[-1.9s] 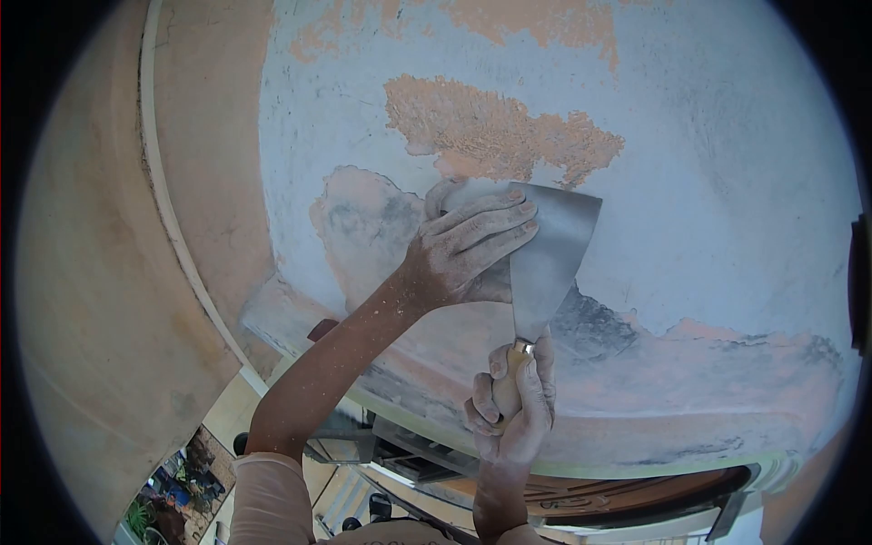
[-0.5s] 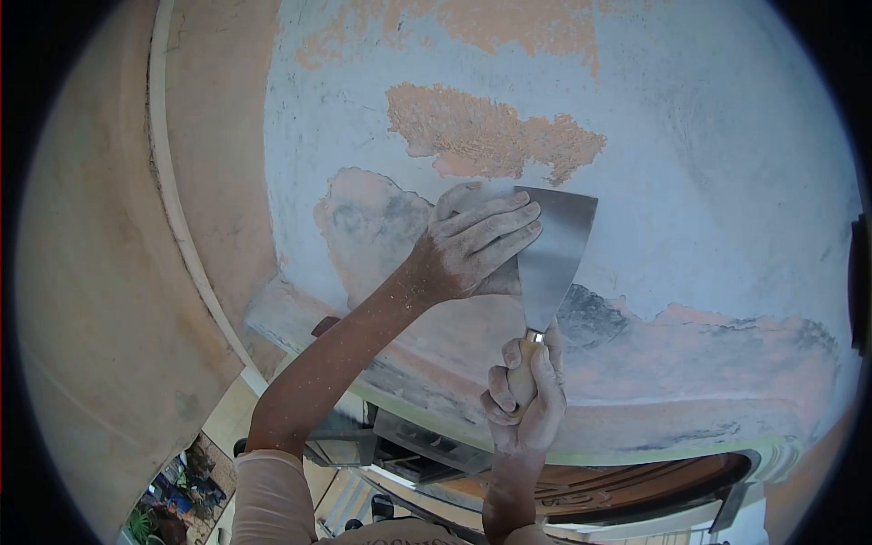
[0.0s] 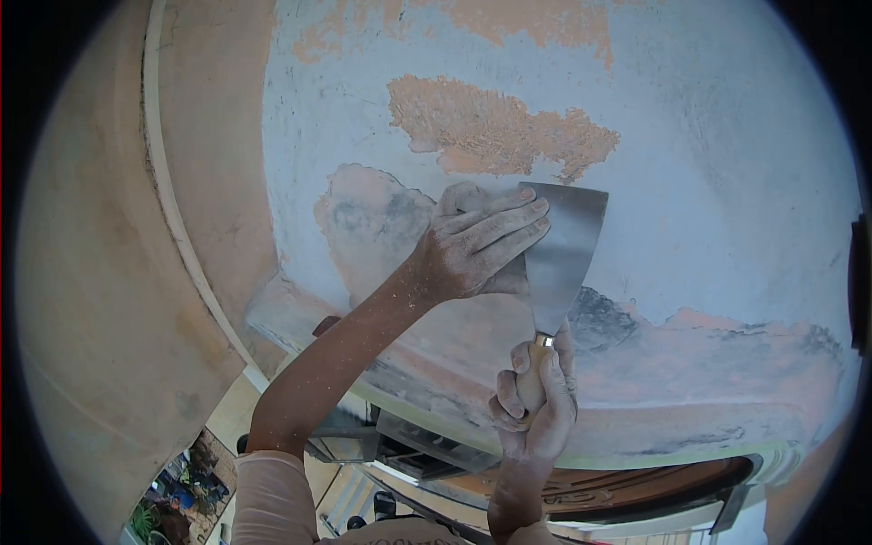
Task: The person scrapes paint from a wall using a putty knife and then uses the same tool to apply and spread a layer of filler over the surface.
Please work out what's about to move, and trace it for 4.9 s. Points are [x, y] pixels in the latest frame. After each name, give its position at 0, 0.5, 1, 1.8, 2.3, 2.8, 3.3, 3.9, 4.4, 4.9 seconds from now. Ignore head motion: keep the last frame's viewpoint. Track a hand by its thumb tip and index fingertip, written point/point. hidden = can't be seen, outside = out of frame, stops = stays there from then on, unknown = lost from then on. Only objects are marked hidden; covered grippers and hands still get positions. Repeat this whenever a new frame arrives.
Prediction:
putty knife with wooden handle: [555, 283] [556, 279] [557, 281] [557, 257] [556, 245] [581, 297] [595, 270] [590, 289] stops
left hand: [532, 285]/[545, 228] [534, 286]/[546, 220] [537, 288]/[547, 224] [537, 264]/[546, 206] [536, 259]/[545, 194] [564, 296]/[576, 231] [571, 282]/[588, 218] [568, 295]/[583, 232] [568, 297]/[585, 233] [567, 298]/[577, 233]
right hand: [552, 357]/[553, 311] [550, 355]/[552, 305] [547, 358]/[553, 309] [554, 338]/[552, 288] [552, 326]/[554, 274] [571, 356]/[574, 310] [582, 346]/[585, 301] [578, 364]/[581, 317] stops

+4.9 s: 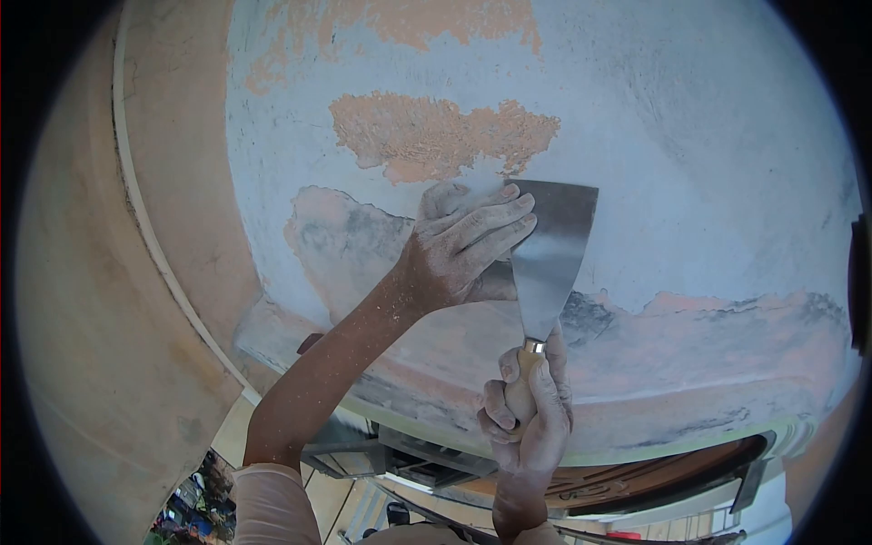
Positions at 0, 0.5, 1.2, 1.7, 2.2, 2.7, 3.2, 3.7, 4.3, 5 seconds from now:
putty knife with wooden handle: [545, 287] [547, 279] [542, 270] [539, 275] [544, 277] [557, 276] [565, 275] [566, 278] [571, 277] [560, 259]
left hand: [526, 295]/[527, 228] [525, 291]/[528, 222] [524, 287]/[524, 219] [522, 286]/[521, 220] [526, 289]/[527, 224] [534, 288]/[541, 222] [543, 286]/[546, 220] [543, 291]/[545, 223] [550, 292]/[545, 219] [544, 279]/[538, 207]
right hand: [543, 365]/[545, 313] [546, 359]/[548, 307] [543, 351]/[545, 299] [540, 355]/[542, 304] [544, 357]/[546, 308] [558, 352]/[557, 305] [571, 351]/[568, 301] [572, 355]/[572, 305] [579, 358]/[578, 305] [566, 345]/[569, 290]

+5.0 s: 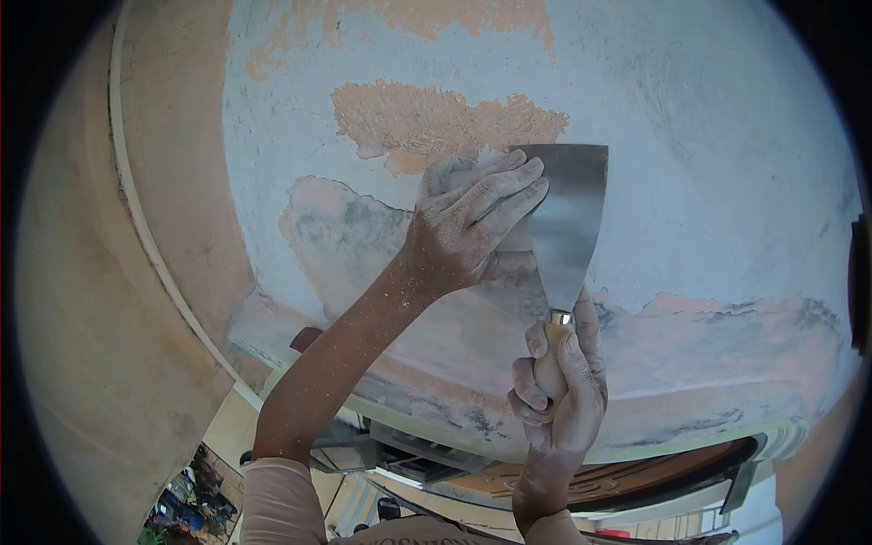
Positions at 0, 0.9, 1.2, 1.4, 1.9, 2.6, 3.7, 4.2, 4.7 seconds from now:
putty knife with wooden handle: [564, 256] [579, 264] [576, 272] [573, 258] [581, 269] [578, 256] [576, 237] [582, 240] [587, 256]
left hand: [546, 277]/[543, 203] [558, 275]/[550, 194] [556, 273]/[547, 198] [554, 269]/[546, 193] [561, 279]/[557, 206] [562, 264]/[558, 193] [558, 242]/[557, 172] [569, 248]/[563, 172] [571, 256]/[570, 186]
right hand: [569, 344]/[572, 288] [590, 349]/[589, 289] [583, 350]/[585, 290] [583, 346]/[586, 286] [590, 356]/[592, 296] [585, 341]/[592, 285] [581, 326]/[584, 271] [588, 325]/[591, 270] [593, 340]/[598, 281]

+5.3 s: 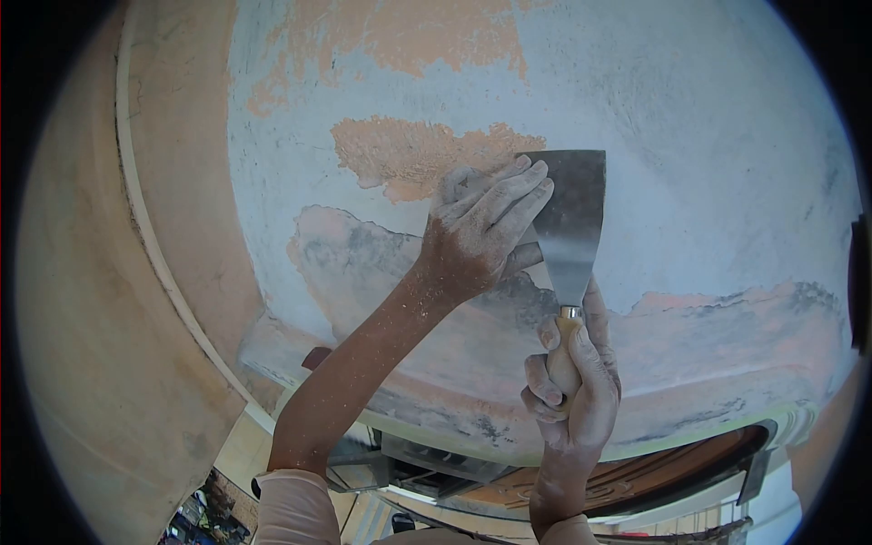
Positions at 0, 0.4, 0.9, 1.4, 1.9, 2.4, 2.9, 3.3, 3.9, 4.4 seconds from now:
putty knife with wooden handle: [570, 255] [570, 260] [576, 268] [575, 268] [581, 269] [575, 276] [577, 268] [578, 257] stops
left hand: [554, 255]/[546, 194] [555, 259]/[549, 199] [557, 266]/[550, 207] [551, 262]/[545, 206] [559, 268]/[552, 204] [552, 263]/[551, 209] [556, 262]/[556, 205] [559, 257]/[559, 200] stops
right hand: [580, 332]/[580, 281] [581, 338]/[583, 285] [591, 339]/[590, 286] [588, 335]/[588, 283] [598, 339]/[592, 286] [586, 346]/[584, 291] [583, 342]/[584, 290] [584, 335]/[588, 281] [598, 335]/[594, 285] [598, 333]/[593, 279]

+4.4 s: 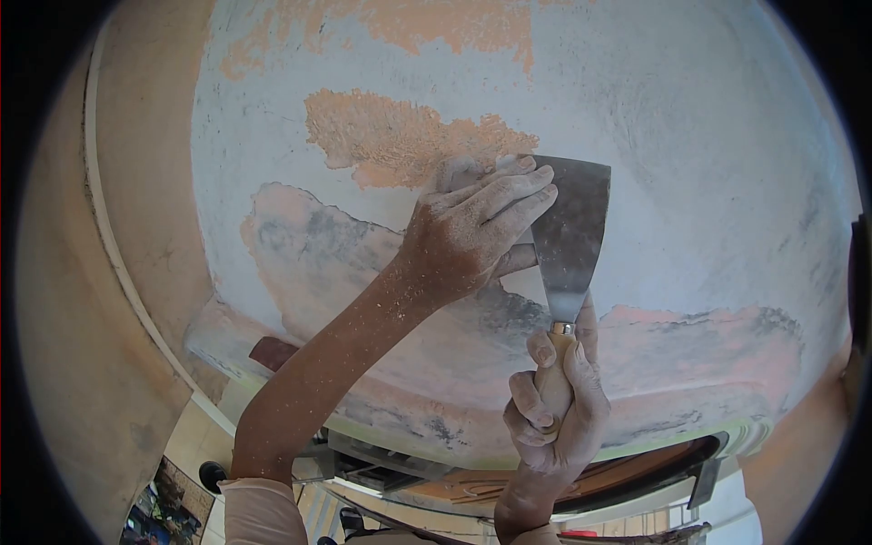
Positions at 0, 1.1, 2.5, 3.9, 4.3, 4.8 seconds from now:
putty knife with wooden handle: [567, 268] [564, 265] [555, 272] [556, 276] [571, 249] [571, 260]
left hand: [542, 266]/[552, 206] [538, 257]/[547, 201] [534, 246]/[536, 197] [535, 245]/[542, 199] [543, 230]/[554, 183] [543, 234]/[560, 194]

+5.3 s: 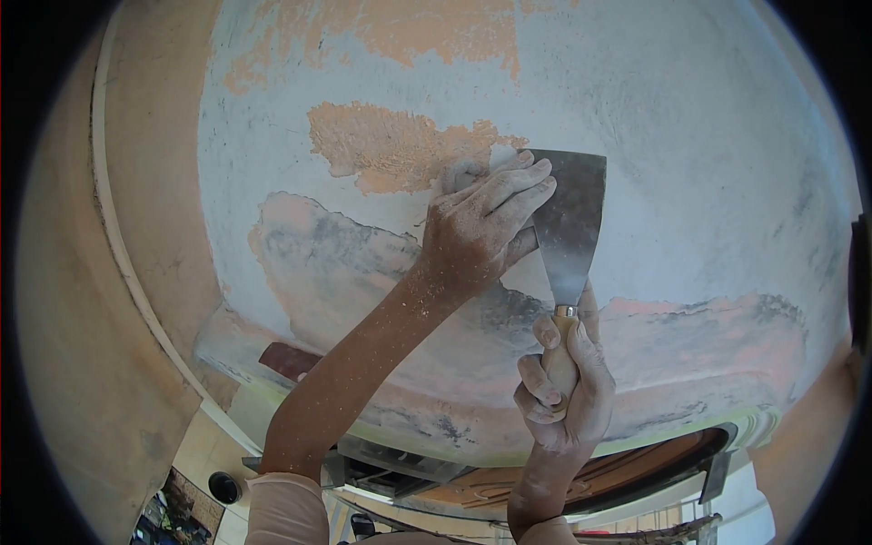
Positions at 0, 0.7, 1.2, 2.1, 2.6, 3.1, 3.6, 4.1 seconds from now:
putty knife with wooden handle: [567, 255] [576, 253] [576, 253] [576, 245] [575, 253] [566, 249] [563, 236] [560, 241]
left hand: [537, 224]/[550, 188] [539, 219]/[550, 181] [542, 220]/[555, 183] [538, 213]/[557, 179] [538, 221]/[556, 186] [530, 218]/[546, 186] [523, 207]/[541, 173] [518, 209]/[534, 176]

